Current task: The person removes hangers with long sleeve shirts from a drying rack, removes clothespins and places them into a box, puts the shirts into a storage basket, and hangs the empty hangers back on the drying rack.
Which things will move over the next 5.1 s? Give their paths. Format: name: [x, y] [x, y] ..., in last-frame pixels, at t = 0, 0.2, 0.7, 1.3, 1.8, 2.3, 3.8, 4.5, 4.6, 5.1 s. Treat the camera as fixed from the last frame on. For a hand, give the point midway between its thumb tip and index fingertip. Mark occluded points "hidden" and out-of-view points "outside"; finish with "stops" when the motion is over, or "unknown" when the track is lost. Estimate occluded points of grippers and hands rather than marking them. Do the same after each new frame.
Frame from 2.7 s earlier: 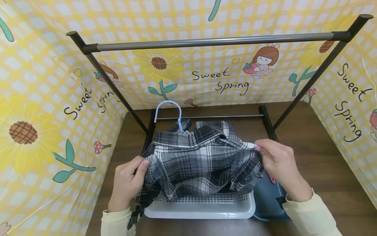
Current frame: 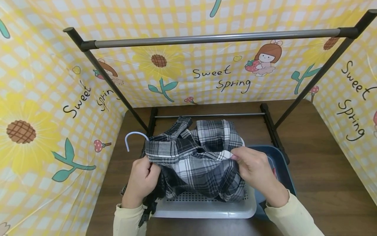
black and gray plaid shirt: [194, 164] [194, 163] [195, 163] [199, 163] [203, 163] [200, 165] [206, 176] [203, 175] [203, 175] [204, 179]
light blue wire hanger: [147, 138] [147, 138] [144, 141] [139, 144] [144, 143] [139, 131] [183, 181] [189, 181] [190, 180] [204, 174]
left hand: [151, 164] [150, 165] [148, 165] [146, 163] [149, 159] [143, 154] [164, 182] stops
right hand: [224, 155] [224, 154] [229, 154] [243, 152] [257, 149] [252, 168] [246, 193] [259, 192] [261, 192] [275, 189]

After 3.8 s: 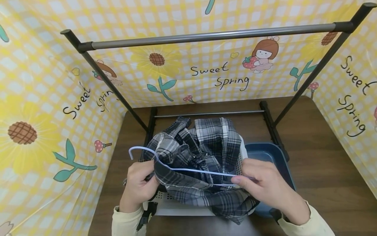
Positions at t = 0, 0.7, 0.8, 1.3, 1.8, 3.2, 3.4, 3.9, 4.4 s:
light blue wire hanger: [174, 169] [178, 168] [180, 167] [194, 162] [209, 158] [234, 148] [237, 147] [244, 141] hidden
left hand: [156, 170] [156, 173] [156, 172] [157, 171] [155, 170] [147, 166] [145, 166] stops
right hand: [235, 182] [247, 180] [249, 179] [263, 176] [280, 174] [300, 170] [301, 169] [307, 166] unknown

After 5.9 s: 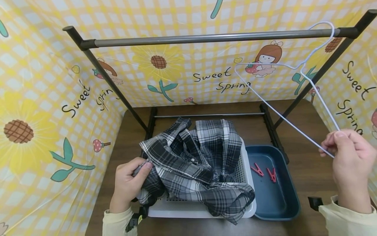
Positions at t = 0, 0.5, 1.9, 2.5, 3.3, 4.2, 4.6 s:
light blue wire hanger: [296, 75] [291, 79] [291, 77] [291, 77] [285, 77] [293, 76] [293, 76]
right hand: [324, 137] [318, 138] [309, 138] [304, 145] [273, 158] [227, 167] [208, 170]

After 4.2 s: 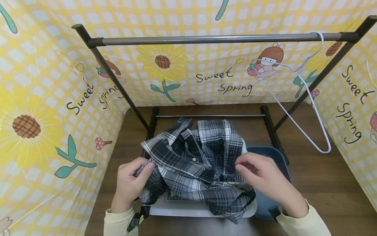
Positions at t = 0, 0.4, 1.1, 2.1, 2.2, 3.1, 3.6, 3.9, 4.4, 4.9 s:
black and gray plaid shirt: [194, 168] [195, 167] [196, 168] [198, 169] [198, 169] [201, 169] [202, 169] [202, 169] [202, 168] [206, 163]
left hand: [146, 166] [147, 166] [148, 166] [163, 151] [169, 153] [173, 174] [162, 180] [161, 175] [160, 167] [162, 144]
right hand: [229, 166] [210, 169] [208, 177] [218, 184] [217, 193] [227, 170] [236, 175] [242, 175] [243, 168] [231, 139]

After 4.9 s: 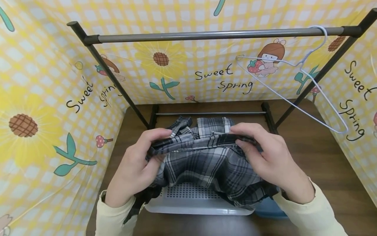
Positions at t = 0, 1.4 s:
left hand: [159, 141] [174, 156]
right hand: [228, 136] [243, 149]

